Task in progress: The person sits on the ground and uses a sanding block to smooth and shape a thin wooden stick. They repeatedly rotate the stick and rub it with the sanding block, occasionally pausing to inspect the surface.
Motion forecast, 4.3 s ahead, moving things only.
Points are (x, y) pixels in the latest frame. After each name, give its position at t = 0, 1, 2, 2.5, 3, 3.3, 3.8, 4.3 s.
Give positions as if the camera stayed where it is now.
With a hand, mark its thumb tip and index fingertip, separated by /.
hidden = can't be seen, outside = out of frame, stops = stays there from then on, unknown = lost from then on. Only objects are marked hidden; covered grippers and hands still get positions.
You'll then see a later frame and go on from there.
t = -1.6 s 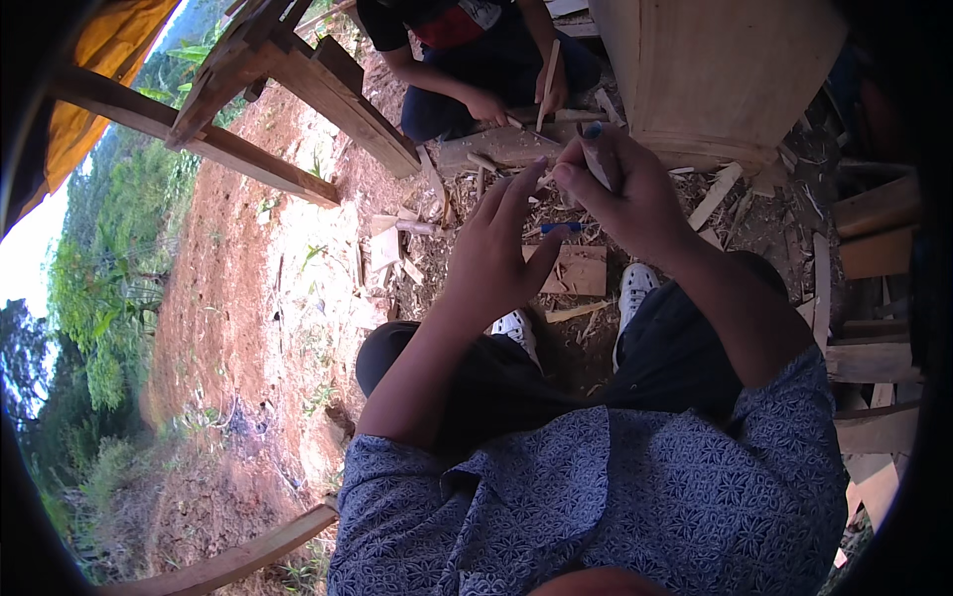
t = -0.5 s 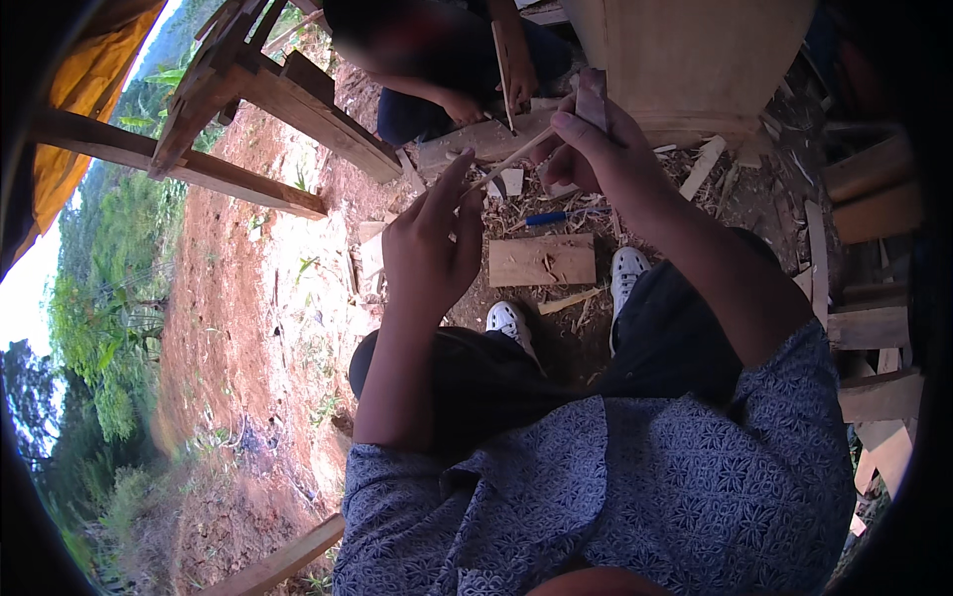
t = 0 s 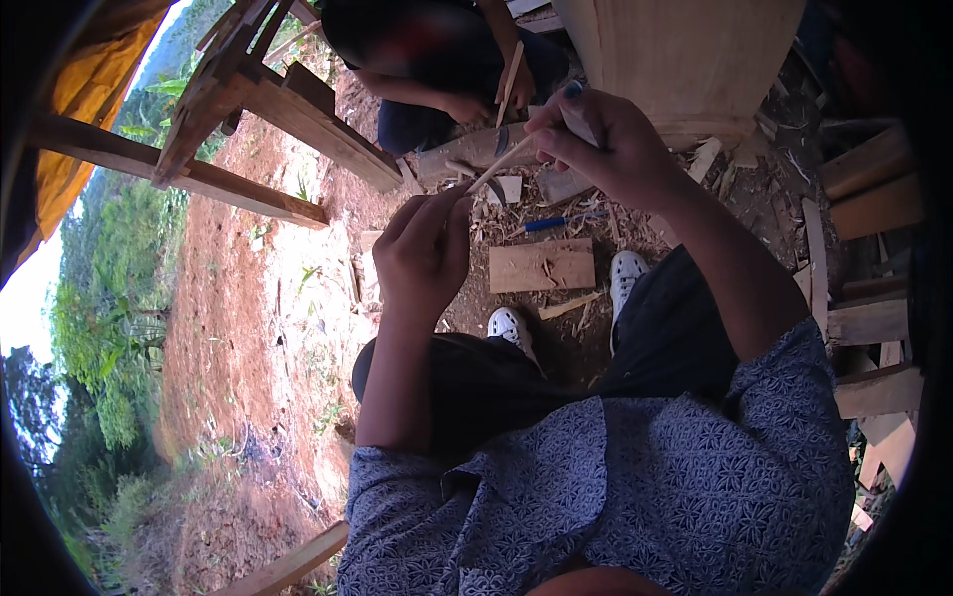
thin wooden stick: (503, 159) (516, 175) (414, 201) (428, 244) (417, 249) (408, 253) (396, 238) (519, 220)
folded reddish-brown sandpaper: (581, 116) (581, 105) (529, 180) (520, 240) (517, 241) (515, 245) (516, 224) (553, 174)
left hand: (459, 201)/(461, 184) (517, 227)/(492, 233) (427, 187)/(464, 201) (365, 189)/(382, 236) (351, 193)/(368, 237) (334, 196)/(349, 242) (374, 194)/(402, 235) (561, 251)/(544, 277)
right hand: (545, 136)/(541, 132) (544, 125)/(553, 145) (505, 209)/(517, 216) (508, 265)/(519, 250) (505, 269)/(507, 253) (509, 270)/(509, 256) (501, 257)/(505, 239) (527, 204)/(499, 185)

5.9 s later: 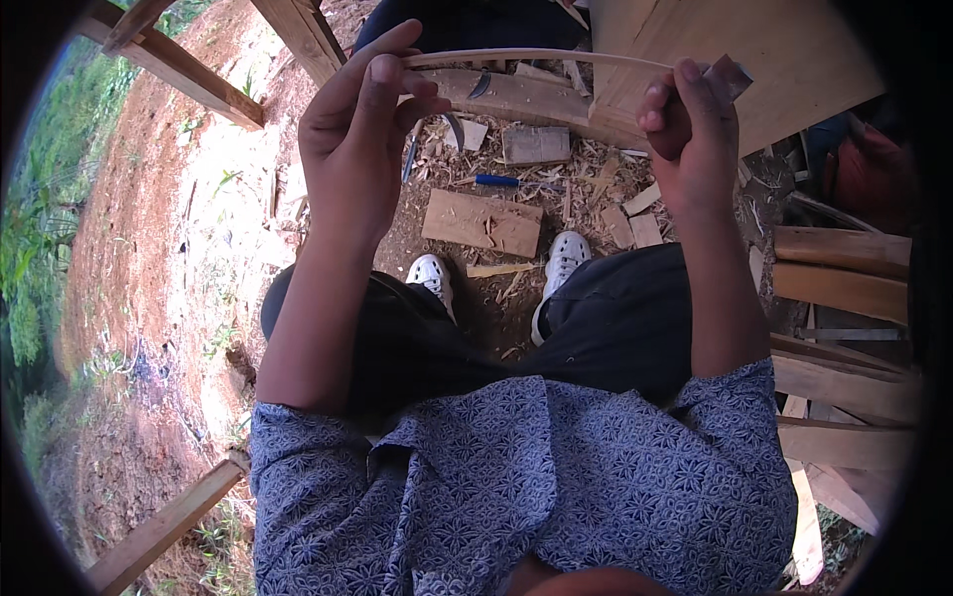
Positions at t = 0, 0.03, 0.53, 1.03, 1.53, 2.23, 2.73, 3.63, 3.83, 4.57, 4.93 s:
thin wooden stick: (539, 54) (537, 53) (521, 49) outside (411, 11) (506, 52) (506, 48) (511, 54) (514, 56) (541, 74) (525, 95)
folded reddish-brown sandpaper: (724, 82) (727, 82) (723, 71) (678, 86) (643, 73) (674, 90) (673, 87) (672, 87) (676, 86) (692, 87) (643, 92)
left hand: (375, 66)/(405, 37) (375, 68)/(406, 38) (362, 74)/(374, 63) (268, 51)/(269, 47) (291, 52)/(294, 54) (380, 56)/(385, 43) (378, 59)/(386, 62) (394, 62)/(401, 71) (402, 66)/(404, 68) (429, 86)/(433, 108) (494, 118)/(491, 65)
right hand: (684, 68)/(672, 82) (689, 66)/(677, 80) (687, 60)/(672, 67) (701, 42)/(660, 41) (624, 59)/(613, 44) (636, 71)/(623, 72) (635, 73)/(620, 58) (634, 75)/(620, 60) (638, 73)/(625, 59) (656, 61)/(657, 88) (606, 73)/(609, 98)

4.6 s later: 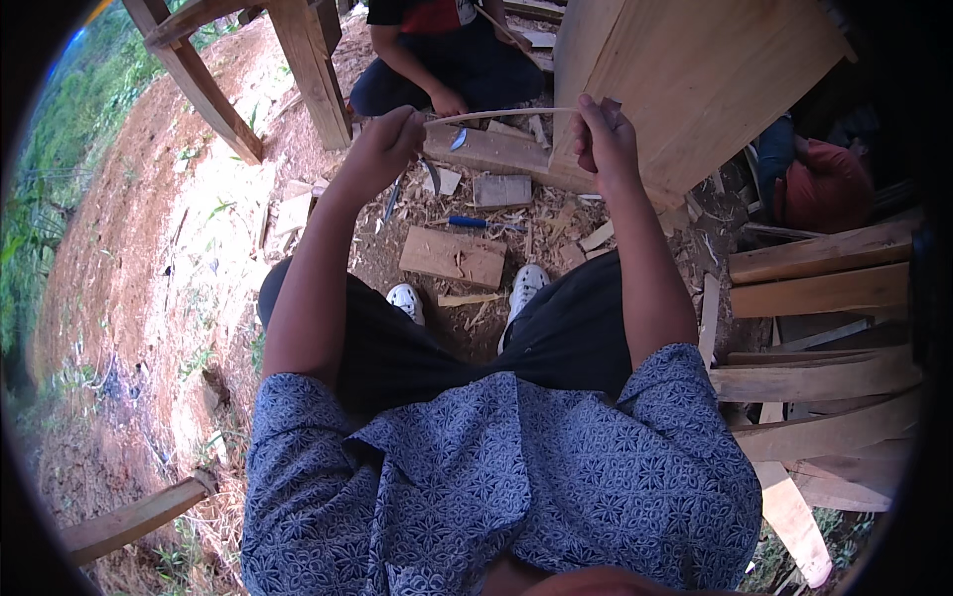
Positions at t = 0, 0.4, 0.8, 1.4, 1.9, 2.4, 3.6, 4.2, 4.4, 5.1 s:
thin wooden stick: (499, 112) (488, 130) (461, 146) (466, 148) hidden hidden (447, 181) (462, 145) (477, 146) (498, 183)
folded reddish-brown sandpaper: (610, 113) (574, 123) (532, 136) (529, 148) (547, 150) hidden (465, 183) (495, 124) (508, 126) (515, 152)
left hand: (421, 118)/(421, 136) (465, 142)/(464, 103) (460, 151)/(453, 144) (452, 145)/(451, 137) (448, 139)/(437, 136) (430, 123)/(410, 128) (448, 194)/(449, 186) (446, 162)/(429, 173) (467, 162)/(459, 163) (495, 195)/(481, 201)
right hand: (582, 98)/(585, 119) (546, 110)/(551, 130) (494, 142)/(503, 149) (497, 139)/(493, 156) (508, 144)/(515, 144) (533, 118)/(538, 142) (456, 193)/(469, 189) (490, 132)/(493, 144) (502, 130)/(503, 145) (499, 156)/(507, 148)

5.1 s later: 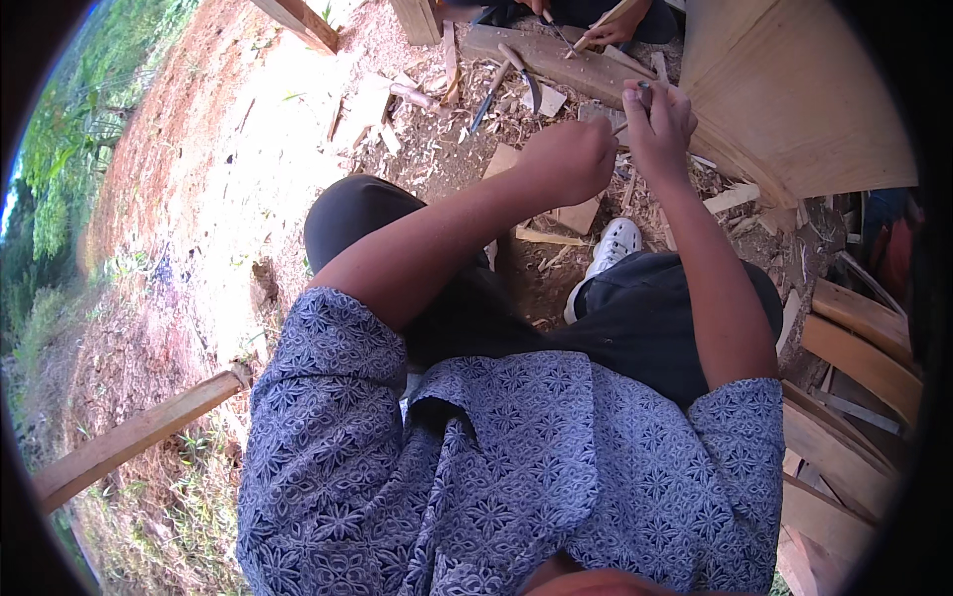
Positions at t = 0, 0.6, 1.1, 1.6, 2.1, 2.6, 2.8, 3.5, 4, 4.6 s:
thin wooden stick: (618, 130) (617, 131) (621, 125) (625, 120) (635, 121) (622, 123) (634, 114) stops
folded reddish-brown sandpaper: (645, 97) hidden hidden (656, 82) (662, 92) (652, 100) (651, 109) (633, 83) (631, 83) (623, 79)
left hand: (614, 145)/(594, 147) (601, 157)/(590, 157) (606, 149)/(599, 148) (616, 135)/(604, 143) (618, 138)/(604, 145) (614, 137)/(599, 142) (623, 134)/(607, 137) (616, 138)/(607, 128) (632, 143)/(620, 164) (633, 125)/(620, 165)
right hand: (625, 97)/(634, 88) (623, 82)/(619, 66) (631, 81)/(626, 57) (636, 70)/(643, 56) (654, 68)/(664, 94) (626, 80)/(653, 105) (651, 60)/(668, 102) (655, 60)/(633, 104) (640, 64)/(624, 71) (652, 51)/(622, 60)

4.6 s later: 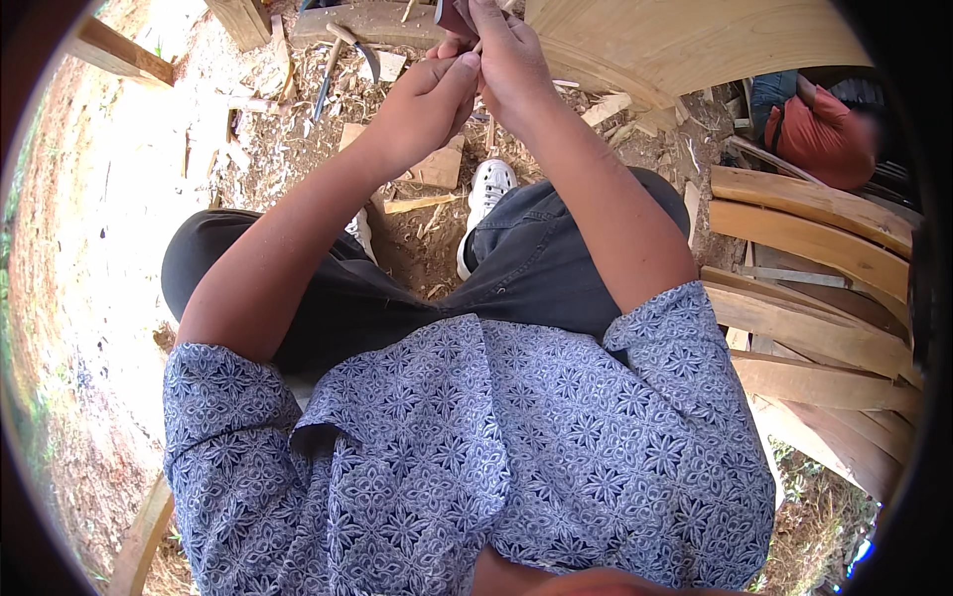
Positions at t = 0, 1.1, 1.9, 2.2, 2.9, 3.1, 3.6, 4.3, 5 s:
thin wooden stick: (478, 48) (453, 20) (450, 19) (460, 31) (489, 21) (499, 19) (478, 14) (521, 15) (507, 27)
folded reddish-brown sandpaper: (456, 16) (463, 2) (450, 4) (442, 6) (430, 10) outside outside outside outside
left hand: (473, 59)/(467, 106) (447, 43)/(459, 75) (450, 41)/(455, 68) (462, 51)/(461, 79) (457, 33)/(472, 74) (486, 53)/(478, 89) (469, 23)/(474, 66) (492, 54)/(491, 92) (476, 50)/(461, 97)

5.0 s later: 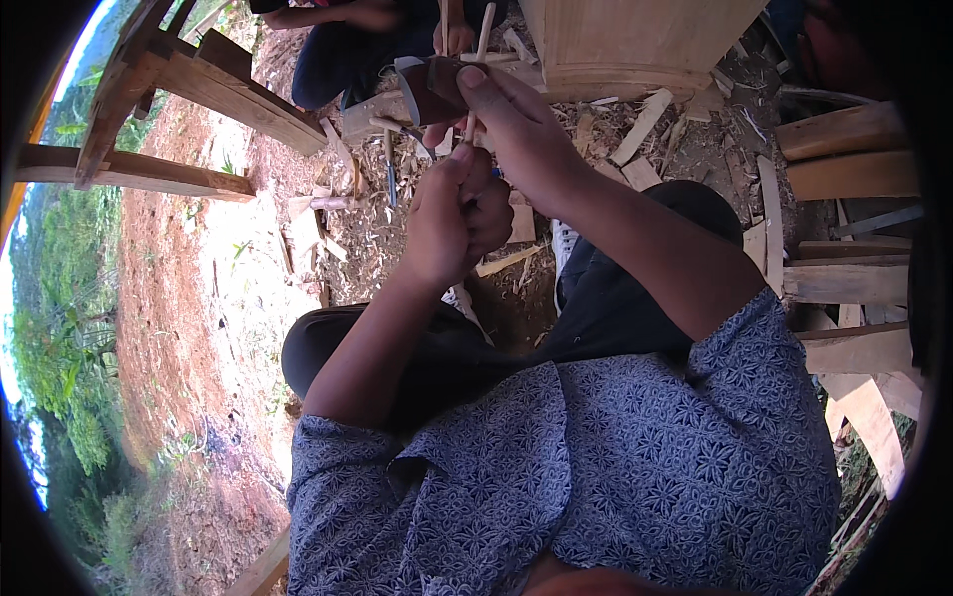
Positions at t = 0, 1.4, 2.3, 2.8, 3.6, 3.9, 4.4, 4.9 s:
thin wooden stick: (472, 116) (512, 101) (477, 106) (479, 106) (509, 99) (530, 100) (537, 107) (501, 128)
folded reddish-brown sandpaper: (438, 88) (498, 13) (436, 82) (435, 79) (490, 12) (518, 4) outside (484, 43)
left hand: (459, 147)/(464, 195) (505, 165)/(511, 190) (488, 137)/(499, 167) (493, 136)/(507, 168) (474, 151)/(490, 208) (496, 157)/(508, 217) (531, 186)/(529, 213) (501, 158)/(489, 179)
right hand: (470, 65)/(423, 83) outside/(486, 4) (484, 57)/(435, 72) (483, 49)/(442, 64) outside outside outside (515, 23)/(471, 38)

